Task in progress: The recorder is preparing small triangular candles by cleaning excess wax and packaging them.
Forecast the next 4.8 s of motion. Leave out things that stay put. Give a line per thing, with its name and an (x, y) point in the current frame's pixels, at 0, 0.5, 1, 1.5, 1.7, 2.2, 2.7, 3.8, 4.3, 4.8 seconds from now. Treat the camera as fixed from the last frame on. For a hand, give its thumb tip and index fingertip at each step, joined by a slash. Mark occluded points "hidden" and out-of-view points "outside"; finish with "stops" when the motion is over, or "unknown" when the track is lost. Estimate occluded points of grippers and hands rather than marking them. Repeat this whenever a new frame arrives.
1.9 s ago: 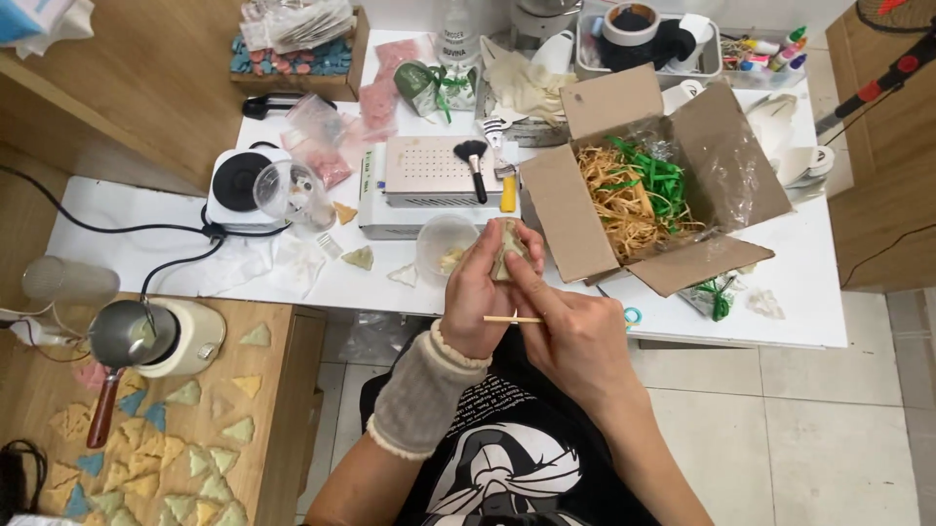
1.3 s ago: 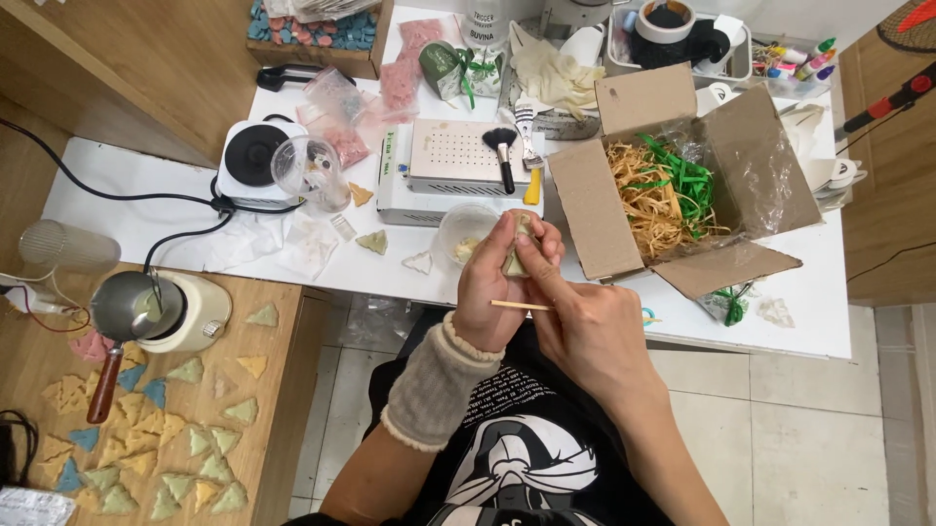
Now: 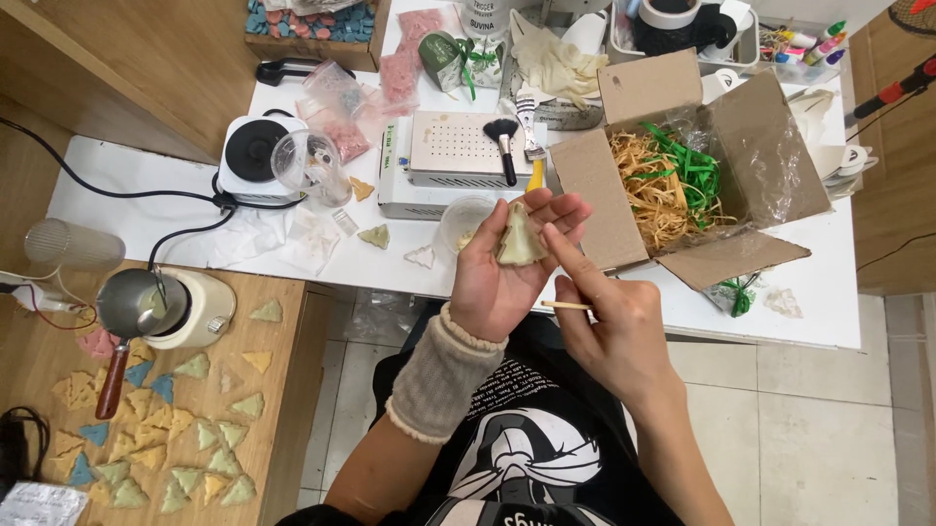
pale green triangular candle: (519, 238) (524, 244) (526, 243) (522, 243) (524, 240) (528, 241) (530, 241) (543, 252) (549, 257) (539, 257)
long wooden skewer: (592, 308) (591, 310) (584, 306) (589, 305) (588, 305) (776, 282) (737, 280) (661, 292) (693, 288) (656, 305)
left hand: (498, 201)/(547, 194) (508, 203)/(547, 200) (512, 206)/(548, 216) (505, 206)/(541, 211) (506, 202)/(545, 211) (506, 199)/(539, 214) (510, 200)/(542, 216) (525, 211)/(555, 220) (538, 218)/(565, 229) (534, 215)/(556, 227)
right hand: (562, 283)/(551, 226) (559, 293)/(540, 256) (544, 298)/(529, 231) (550, 301)/(527, 251) (549, 300)/(526, 242) (804, 262)/(702, 304) (663, 255)/(681, 259) (576, 246)/(577, 242) (590, 243)/(590, 247) (572, 259)/(570, 252)

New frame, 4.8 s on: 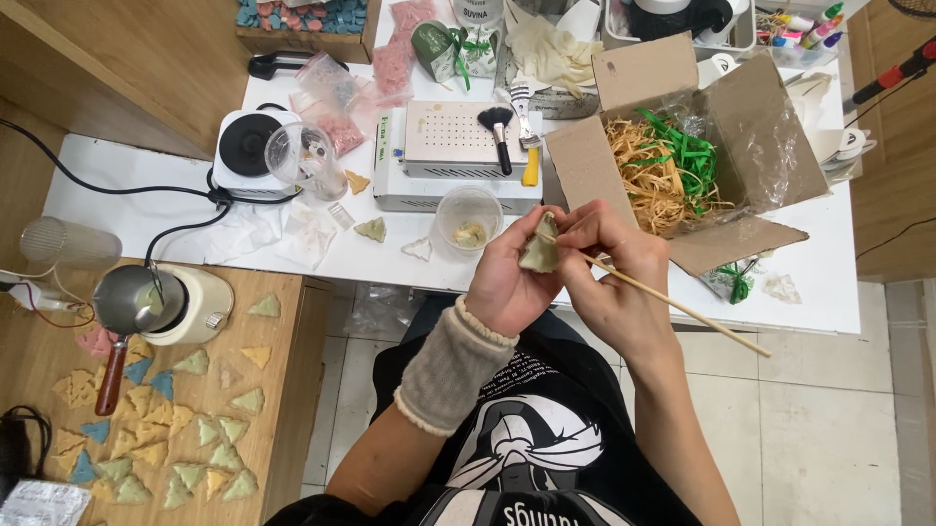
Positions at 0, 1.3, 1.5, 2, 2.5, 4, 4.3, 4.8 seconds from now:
pale green triangular candle: (540, 248) (536, 240) (530, 240) (529, 236) (523, 238) (514, 243) stops
long wooden skewer: (657, 295) (632, 285) (622, 284) (681, 248) (661, 252) (601, 318) (609, 321) (608, 320)
left hand: (534, 206)/(556, 218) (526, 201)/(549, 213) (523, 202)/(545, 211) (512, 196)/(542, 203) (508, 197)/(537, 210) (503, 198)/(524, 216) stops
right hand: (572, 249)/(570, 243) (565, 227)/(564, 228) (555, 225)/(559, 225) (594, 237)/(594, 221) (581, 236)/(581, 225) (539, 258)/(543, 257) (533, 270)/(540, 267) (530, 279)/(535, 274)

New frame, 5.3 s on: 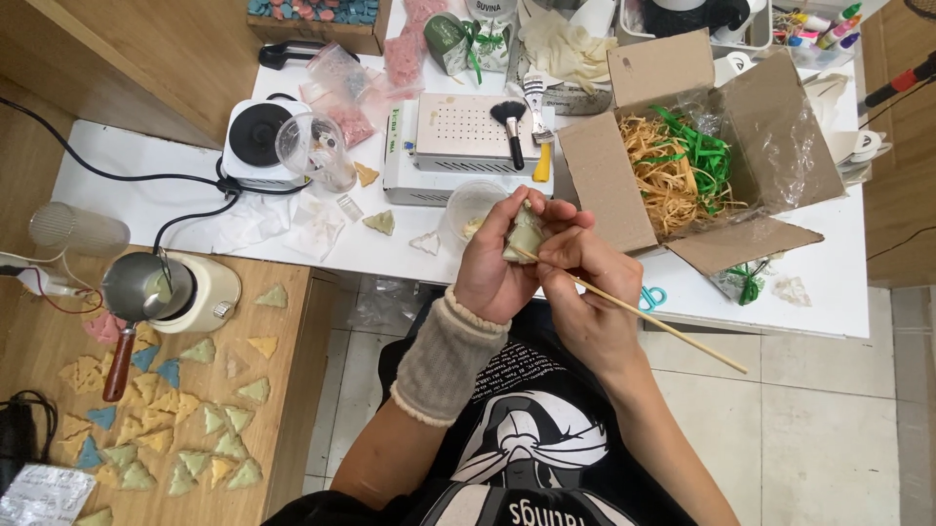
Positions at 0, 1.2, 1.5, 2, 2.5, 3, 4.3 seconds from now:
long wooden skewer: (629, 308) (651, 281) (652, 276) (663, 272) (662, 265) (669, 248) (634, 288)
left hand: (513, 189)/(531, 213) (529, 190)/(554, 218) (530, 188)/(552, 215) (532, 189)/(555, 215) (537, 198)/(557, 219) (518, 190)/(542, 210) (502, 188)/(533, 197)
right hand: (546, 261)/(555, 267) (552, 268)/(562, 272) (554, 264)/(566, 268) (568, 262)/(577, 268) (573, 254)/(574, 261) (574, 249)/(577, 256) (565, 253)/(568, 251)

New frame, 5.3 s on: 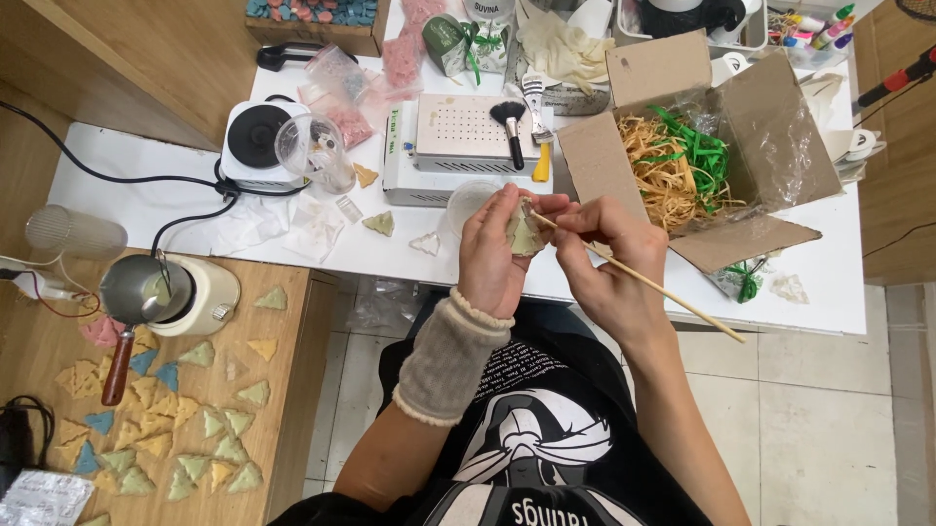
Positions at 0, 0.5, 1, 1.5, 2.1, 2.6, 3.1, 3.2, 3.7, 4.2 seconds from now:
long wooden skewer: (636, 275) (649, 268) (639, 270) (674, 218) (674, 232) (696, 202) (701, 195) (701, 198) (693, 200) (700, 191)
left hand: (503, 188)/(534, 200) (508, 191)/(533, 201) (516, 190)/(539, 201) (507, 193)/(531, 202) (513, 187)/(535, 194) (530, 196)/(550, 202) stops
right hand: (563, 226)/(570, 226) (572, 219)/(575, 216) (564, 222)/(569, 221) (582, 215)/(572, 204) (582, 208)/(576, 209) (594, 196)/(587, 205) (589, 196)/(580, 202) (599, 195)/(590, 201) (593, 198)/(585, 204) (594, 190)/(584, 198)

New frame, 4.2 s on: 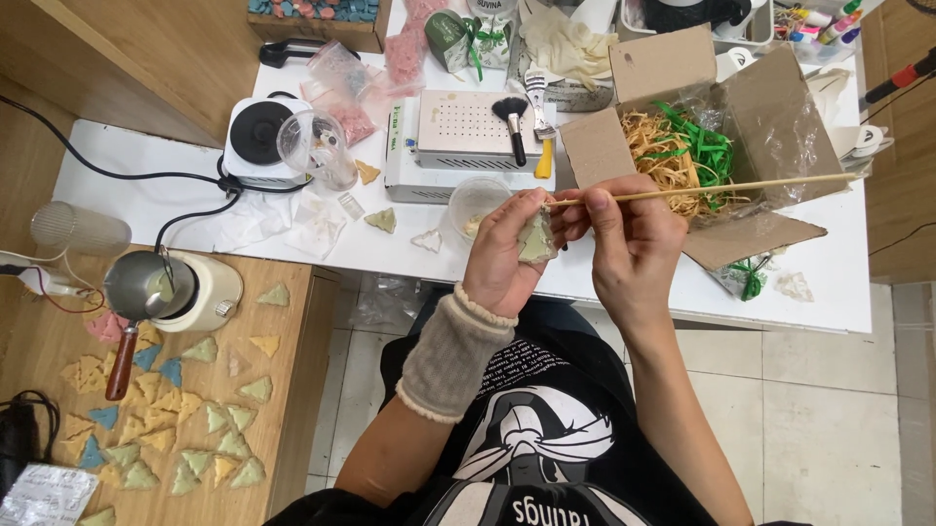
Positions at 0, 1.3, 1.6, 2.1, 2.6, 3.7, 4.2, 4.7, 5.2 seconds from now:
pale green triangular candle: (537, 238) (536, 239) (533, 236) (532, 229) (517, 216) hidden (483, 212) (496, 219) (493, 217)
long wooden skewer: (703, 190) (662, 231) (681, 228) (690, 223) (630, 205) (595, 176) (591, 220) (568, 221) (572, 155)
left hand: (532, 195)/(556, 200) (526, 196)/(546, 201) (524, 190)/(546, 199) (521, 185)/(541, 193) (491, 172)/(520, 182) (503, 184)/(500, 187) (463, 175)/(489, 182) (486, 177)/(516, 189) (490, 178)/(516, 193)
right hand: (595, 189)/(586, 196) (563, 206)/(563, 203) (578, 205)/(573, 206) (581, 204)/(577, 200) (590, 202)/(587, 200) (579, 178)/(540, 183) (528, 208)/(533, 204) (513, 200)/(521, 199) (521, 171)/(524, 180)

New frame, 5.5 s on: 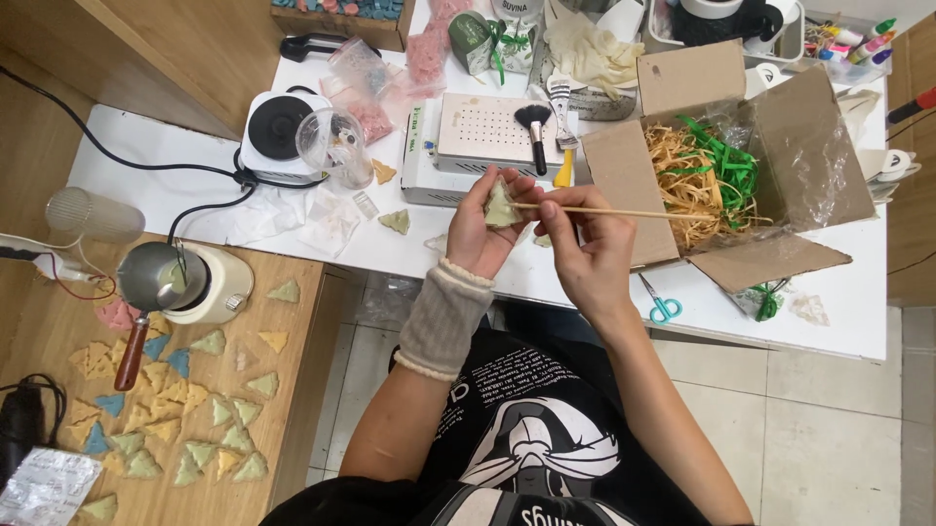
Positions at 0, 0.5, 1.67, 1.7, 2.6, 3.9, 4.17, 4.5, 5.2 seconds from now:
pale green triangular candle: (500, 206) (497, 206) (472, 201) (472, 201) (469, 201) (476, 199) (476, 196) (461, 197) (498, 228)
long wooden skewer: (622, 212) (584, 241) (510, 259) (510, 260) (503, 261) (508, 249) (508, 247) (530, 241) (530, 260)
left hand: (488, 169)/(511, 177) (483, 166)/(514, 176) (441, 172)/(466, 177) (441, 172)/(467, 178) (439, 171)/(460, 177) (449, 157)/(465, 179) (441, 156)/(466, 176) (434, 158)/(454, 168) (497, 186)/(501, 200)
right hand: (545, 205)/(543, 201) (523, 223)/(524, 220) (514, 276)/(514, 262) (514, 276)/(514, 263) (504, 279)/(505, 270) (505, 246)/(506, 251) (505, 246)/(505, 252) (529, 246)/(530, 254) (527, 261)/(533, 263)

